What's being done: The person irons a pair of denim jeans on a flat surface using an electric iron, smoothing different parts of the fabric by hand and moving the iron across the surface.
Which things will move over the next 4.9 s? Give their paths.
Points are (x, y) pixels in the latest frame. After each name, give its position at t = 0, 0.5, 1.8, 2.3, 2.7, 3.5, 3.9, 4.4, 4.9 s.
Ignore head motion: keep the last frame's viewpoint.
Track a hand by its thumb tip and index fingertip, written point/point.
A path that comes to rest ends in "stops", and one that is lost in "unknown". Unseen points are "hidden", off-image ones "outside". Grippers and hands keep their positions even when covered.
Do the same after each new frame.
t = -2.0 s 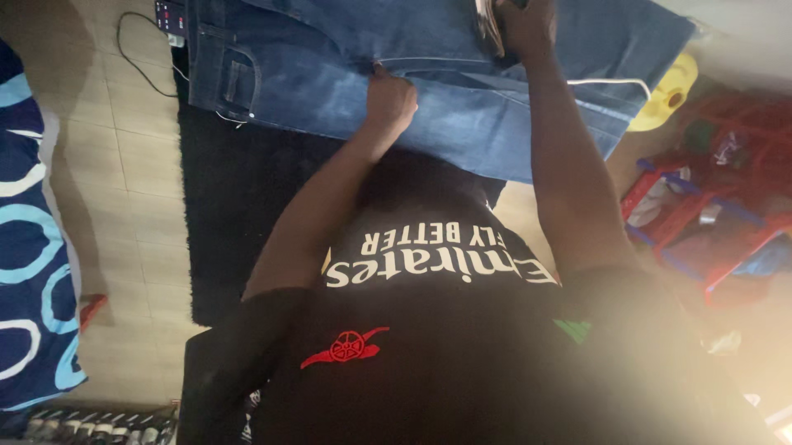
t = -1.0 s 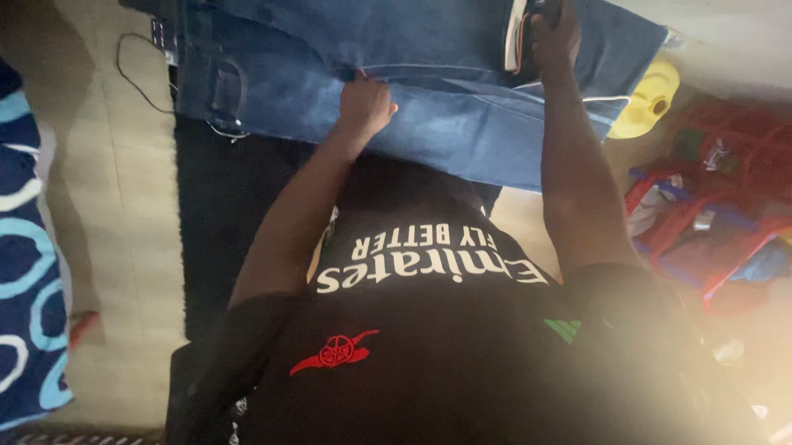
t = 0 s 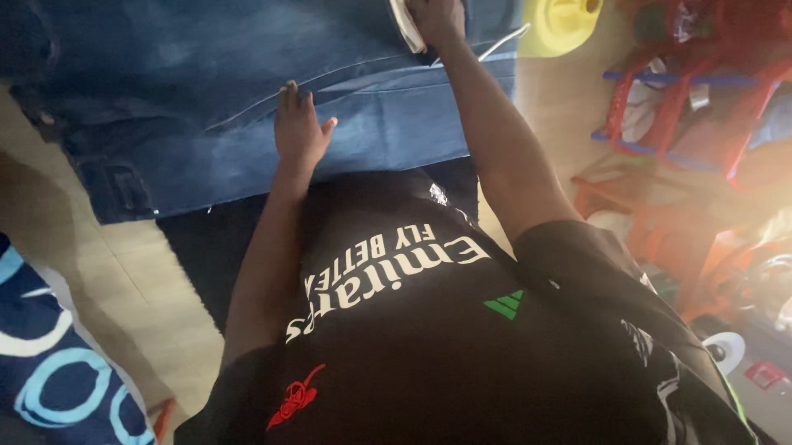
white and black electric iron: (415, 22) (440, 28) hidden hidden hidden (485, 52) (481, 56) (469, 55) (434, 54)
right hand: (406, 4)/(416, 0) (438, 6)/(449, 8) unknown

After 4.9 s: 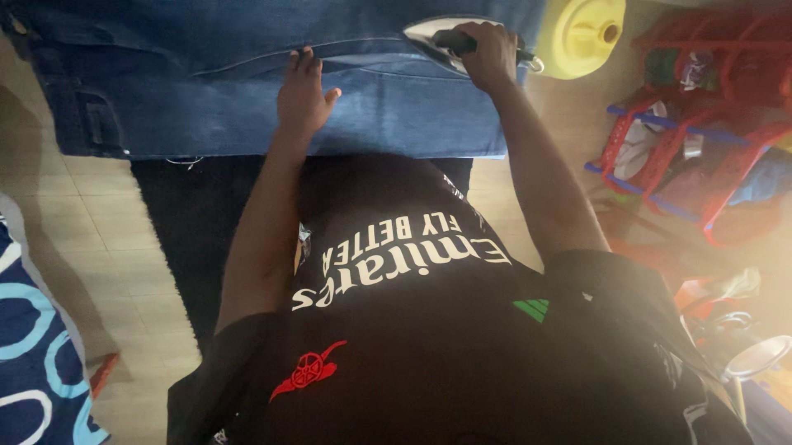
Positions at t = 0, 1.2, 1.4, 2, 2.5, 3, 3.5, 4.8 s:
white and black electric iron: (455, 43) (387, 4) outside outside outside outside outside (515, 20)
left hand: (337, 93)/(315, 57) (352, 93)/(329, 62) (352, 91)/(333, 61) (350, 100)/(331, 65) (346, 96)/(328, 63) (350, 93)/(328, 61) (343, 95)/(321, 63) (312, 96)/(288, 57)
right hand: (461, 49)/(455, 32) (394, 13)/outside (387, 11)/outside outside outside outside (469, 2)/outside (520, 15)/outside

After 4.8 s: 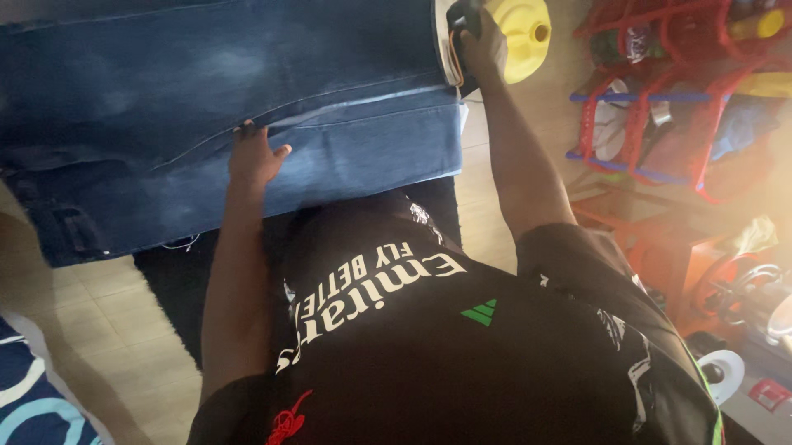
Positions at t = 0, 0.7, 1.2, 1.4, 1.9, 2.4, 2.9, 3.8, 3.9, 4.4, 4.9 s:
white and black electric iron: (460, 37) (465, 43) (464, 51) (456, 50) (436, 68) (416, 22) (371, 38) (359, 45) (353, 37) (273, 72) (260, 41)
left hand: (291, 147)/(263, 118) (285, 147)/(252, 119) (285, 149)/(252, 119) (285, 147)/(252, 118) (289, 146)/(253, 113) (283, 167)/(246, 141) (268, 167)/(242, 152) (240, 145)/(245, 142) (230, 138)/(236, 135) (211, 127)/(215, 119) (209, 129)/(218, 125)
right hand: (464, 32)/(482, 4) (472, 34)/(481, 14) (464, 37)/(469, 36) (470, 62)/(466, 42) (445, 72)/(442, 52) (411, 19)/(420, 1) (372, 48)/(362, 17) (369, 50)/(354, 29) (363, 43)/(350, 21) (283, 80)/(268, 50) (266, 47)/(262, 14)

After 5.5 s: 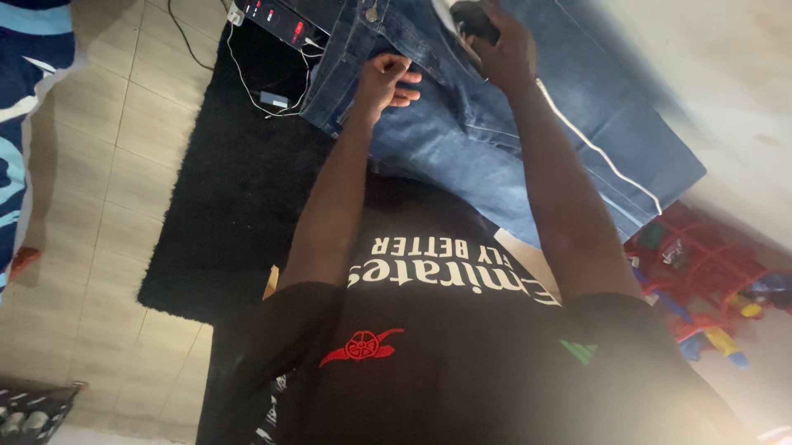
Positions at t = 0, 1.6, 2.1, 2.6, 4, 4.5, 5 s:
white and black electric iron: (468, 27) hidden (514, 64) (501, 79) (534, 92) (566, 123) (600, 144)
left hand: (405, 59)/(408, 62) (410, 64)/(411, 68) (411, 62)/(411, 67) (408, 62)/(412, 63) (447, 100)/(433, 83) (423, 76)/(412, 60) (431, 73)/(432, 35)

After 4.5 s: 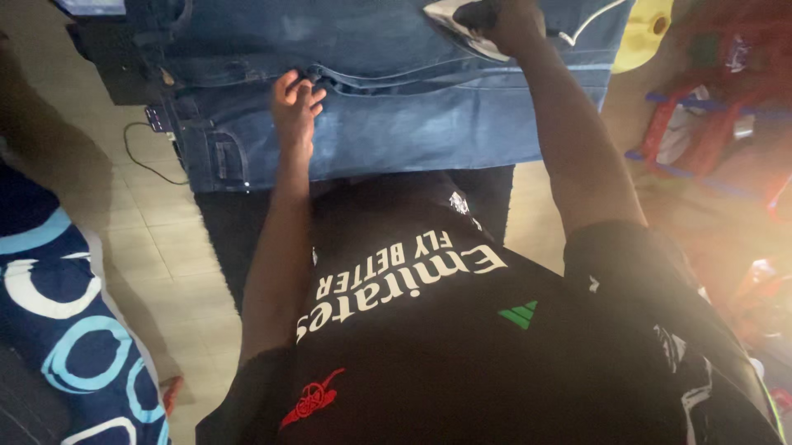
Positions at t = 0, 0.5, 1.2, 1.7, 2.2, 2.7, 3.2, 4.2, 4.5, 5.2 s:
white and black electric iron: (473, 23) (497, 27) (475, 99) (474, 106) (422, 96) (436, 102) (425, 119) (343, 94) (343, 100) (322, 107)
left hand: (305, 80)/(294, 72) (309, 73)/(286, 42) (321, 45)/(302, 27) (359, 112)/(349, 67) (365, 113)/(341, 62) (364, 114)/(346, 63) (335, 126)/(321, 91) (252, 118)/(233, 114) (259, 125)/(241, 127) (241, 94)/(212, 87)
right hand: (476, 30)/(487, 7) (491, 20)/(486, 7) (482, 104)/(475, 90) (474, 105)/(473, 98) (432, 104)/(423, 87) (433, 109)/(437, 94) (428, 127)/(421, 111) (353, 112)/(356, 81) (346, 112)/(352, 85) (324, 124)/(327, 94)

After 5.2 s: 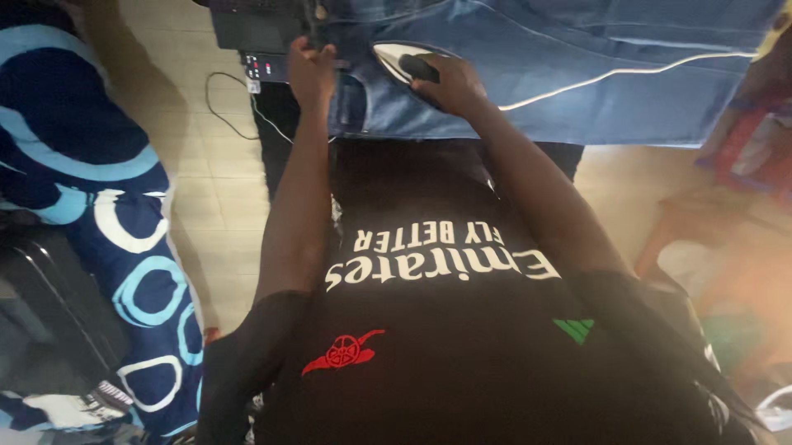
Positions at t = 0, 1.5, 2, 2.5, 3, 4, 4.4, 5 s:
white and black electric iron: (412, 68) (391, 61) (428, 86) (432, 98) (431, 86) (447, 97) (474, 91) (494, 93)
left hand: (332, 48)/(305, 38) (326, 31)/(316, 24) (317, 27)/(308, 17) (313, 49)/(303, 52) (351, 85)/(357, 95) (373, 94)/(375, 99) (372, 95)/(371, 98) (361, 93)/(354, 91)
right hand: (412, 86)/(419, 54) (394, 76)/(399, 46) (432, 100)/(423, 81) (433, 115)/(418, 97) (429, 105)/(426, 80) (444, 110)/(442, 90) (477, 101)/(472, 82) (490, 101)/(493, 95)

